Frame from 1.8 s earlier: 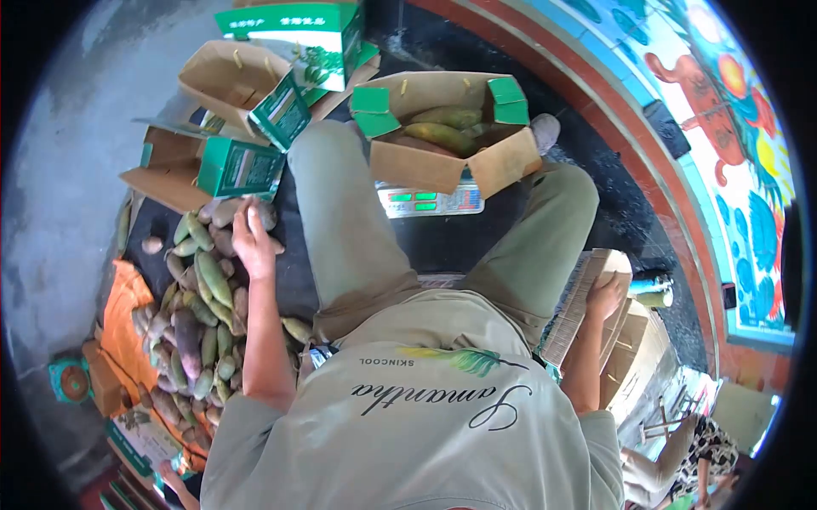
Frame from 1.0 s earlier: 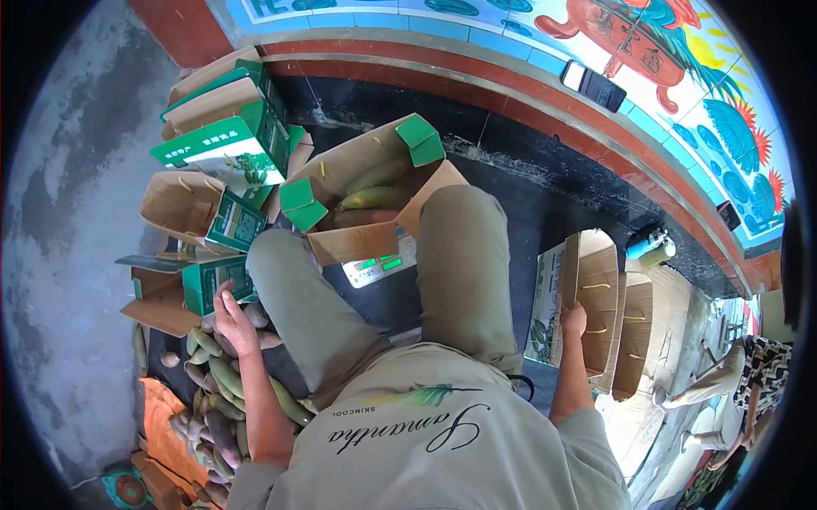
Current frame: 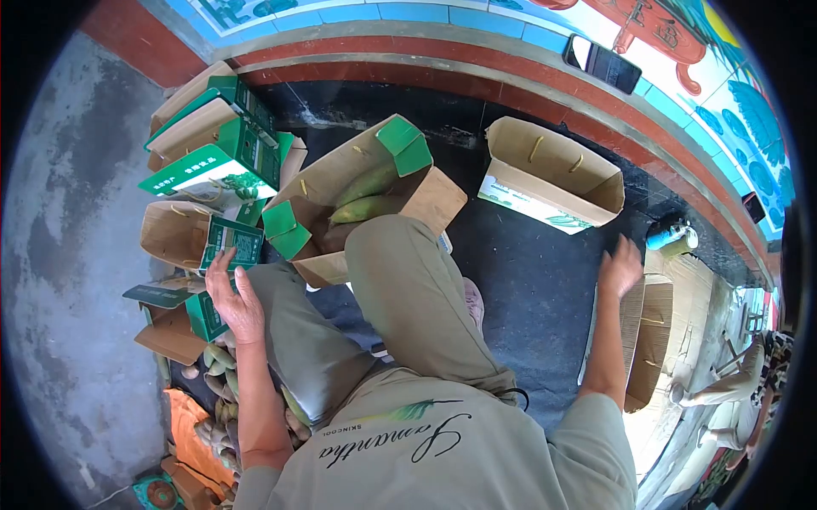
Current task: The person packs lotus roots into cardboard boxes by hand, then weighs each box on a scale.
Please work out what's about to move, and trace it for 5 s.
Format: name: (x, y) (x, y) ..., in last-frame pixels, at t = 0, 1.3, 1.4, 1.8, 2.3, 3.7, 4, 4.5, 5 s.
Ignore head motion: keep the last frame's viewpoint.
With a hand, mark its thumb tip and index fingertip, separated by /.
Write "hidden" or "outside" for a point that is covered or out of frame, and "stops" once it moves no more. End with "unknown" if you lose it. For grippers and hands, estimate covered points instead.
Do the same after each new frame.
green and white cardboard box with yellow handles: (643, 342) (441, 49) (288, 101) (156, 247) (162, 224) stops
left hand: (238, 267)/(232, 251) (274, 277)/(250, 230) (239, 277)/(240, 213) (169, 274)/(170, 261) (147, 268)/(159, 272) (151, 296)/(152, 281) (233, 254)/(233, 241) (312, 253)/(305, 233) (360, 246)/(358, 246)
right hand: (608, 254)/(624, 234) (486, 197)/(474, 169) (351, 194)/(323, 175) (214, 285)/(189, 280) (332, 232)/(311, 219) (476, 221)/(474, 218) (442, 224)/(440, 219) (377, 236)/(378, 229) (344, 154)/(341, 149)

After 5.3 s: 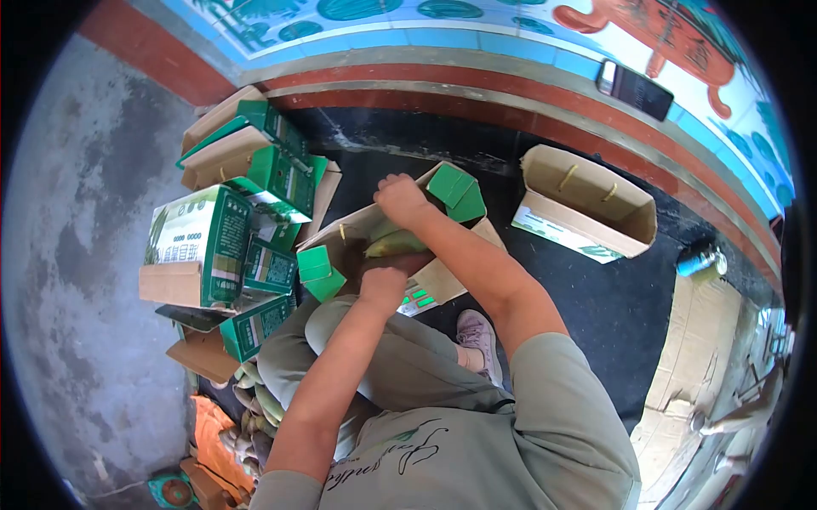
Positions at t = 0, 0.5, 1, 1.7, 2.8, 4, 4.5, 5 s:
open cardboard box with yellow handles: (585, 204) (585, 204) (585, 204) (585, 204) (585, 204) (585, 204) (581, 231) (539, 199)
green-flapped box filled with roots: (396, 245) (531, 304) (613, 386) (615, 388) (615, 388) (615, 388) (615, 388) hidden
left hand: (396, 285)/(395, 286) (506, 344)/(504, 343) (578, 364)/(589, 352) (334, 237)/(333, 230) (309, 250)/(306, 253) (325, 256)/(319, 254) (318, 264)/(313, 263) (308, 270)/(305, 270)
right hand: (387, 202)/(387, 202) (577, 269)/(578, 268) (654, 366)/(654, 364) (557, 337)/(557, 333) (552, 347)/(552, 343) (603, 248)/(612, 227) (578, 259)/(582, 256) (548, 235)/(552, 224)

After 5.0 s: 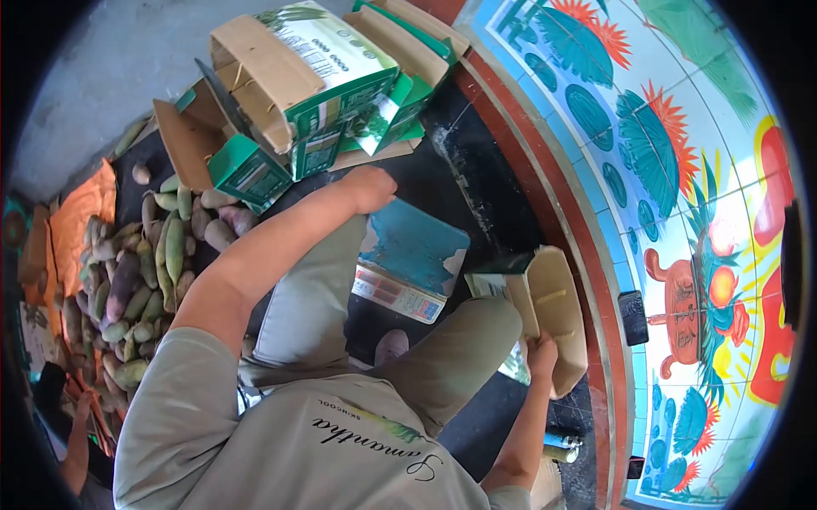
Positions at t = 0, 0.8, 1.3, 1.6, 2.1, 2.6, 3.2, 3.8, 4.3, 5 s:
open cardboard box with yellow handles: (536, 316) (441, 231) (439, 235) (438, 238) (446, 235) (442, 234) (441, 231) (442, 233) stops
long brownish root: (220, 235) (220, 235) (220, 235) (220, 235) (220, 235) (220, 235) (218, 229) (230, 237) (232, 264) (254, 284)
left hand: (391, 200)/(382, 195) (373, 187)/(366, 188) (376, 186)/(369, 186) (380, 180)/(374, 181) (327, 192)/(326, 187) (215, 319)/(211, 316) (220, 250)/(212, 233) (216, 248)/(210, 222) (219, 297)/(201, 266) (253, 299)/(250, 301)
right hand: (528, 340)/(535, 336) (456, 265)/(458, 262) (455, 266)/(457, 258) (489, 264)/(493, 257) (499, 273)/(503, 267) (491, 268)/(493, 262) (463, 267)/(467, 252) (446, 265)/(449, 260) (445, 267)/(446, 264) (434, 272)/(437, 267)

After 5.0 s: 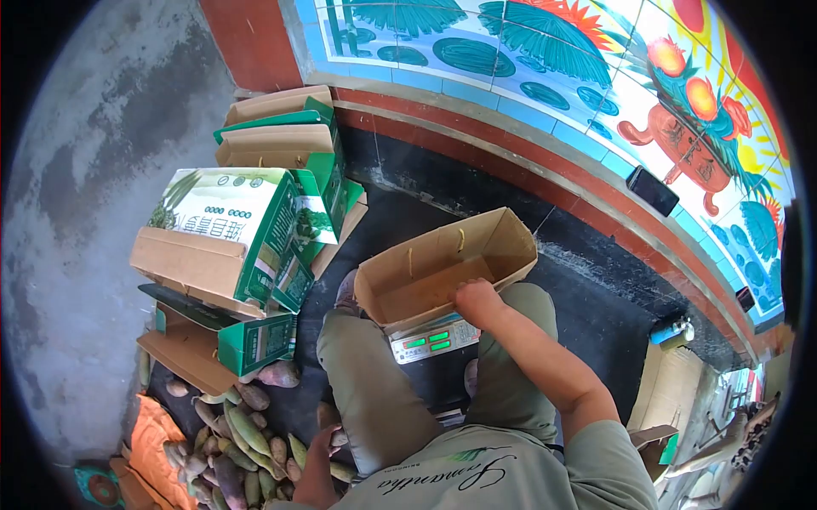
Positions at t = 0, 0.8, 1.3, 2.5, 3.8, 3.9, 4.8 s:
open cardboard box with yellow handles: (444, 272) (451, 270) (461, 265) (451, 267) (440, 272) stops
long brownish root: (328, 421) (393, 384) (481, 281) hidden hidden hidden hidden
short pinkish-brown root: (355, 498) (355, 498) (355, 498) (355, 498) (355, 498) outside (310, 427)
left hand: (338, 425)/(337, 427) (305, 380)/(280, 346) (432, 282)/(404, 258) (388, 308)/(385, 291) (365, 488)/(352, 486) (368, 489)/(357, 487) (304, 418)/(289, 420)
right hand: (459, 307)/(458, 301) (462, 302)/(461, 302) (459, 300)/(457, 301) (459, 298)/(459, 292) (517, 273)/(519, 270) (517, 272)/(520, 270) (508, 274)/(510, 270)

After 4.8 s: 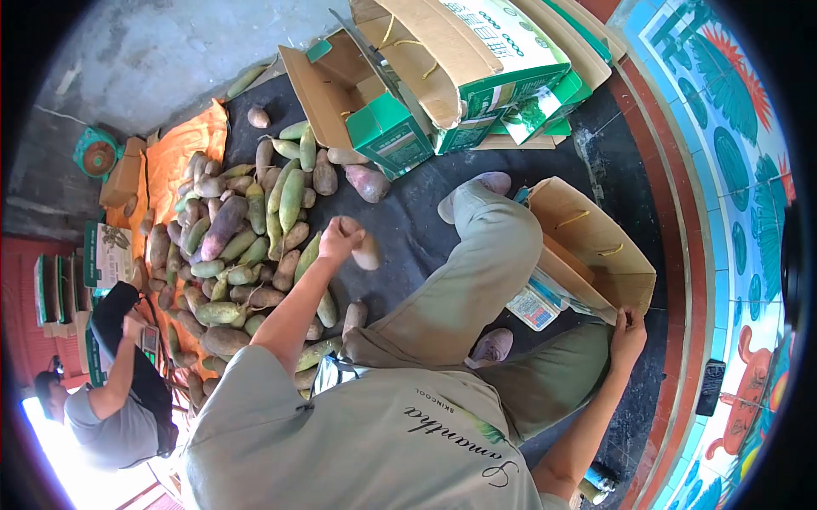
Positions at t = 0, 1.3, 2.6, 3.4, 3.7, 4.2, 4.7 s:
open cardboard box with yellow handles: (587, 251) (589, 256) (585, 251) (587, 254) (585, 257) (590, 260) (601, 267)
plump grey-brown root: hidden hidden hidden hidden (317, 264) (538, 179) (590, 260)
left hand: (363, 234)/(345, 223) (535, 197)/(537, 178) (298, 316)/(295, 304) (299, 319)/(293, 308) (328, 275)/(310, 252) (529, 195)/(525, 145) (597, 250)/(595, 217)
right hand: (623, 311)/(625, 310) (577, 291)/(585, 289) (577, 291)/(586, 279) (576, 292)/(584, 285) stops

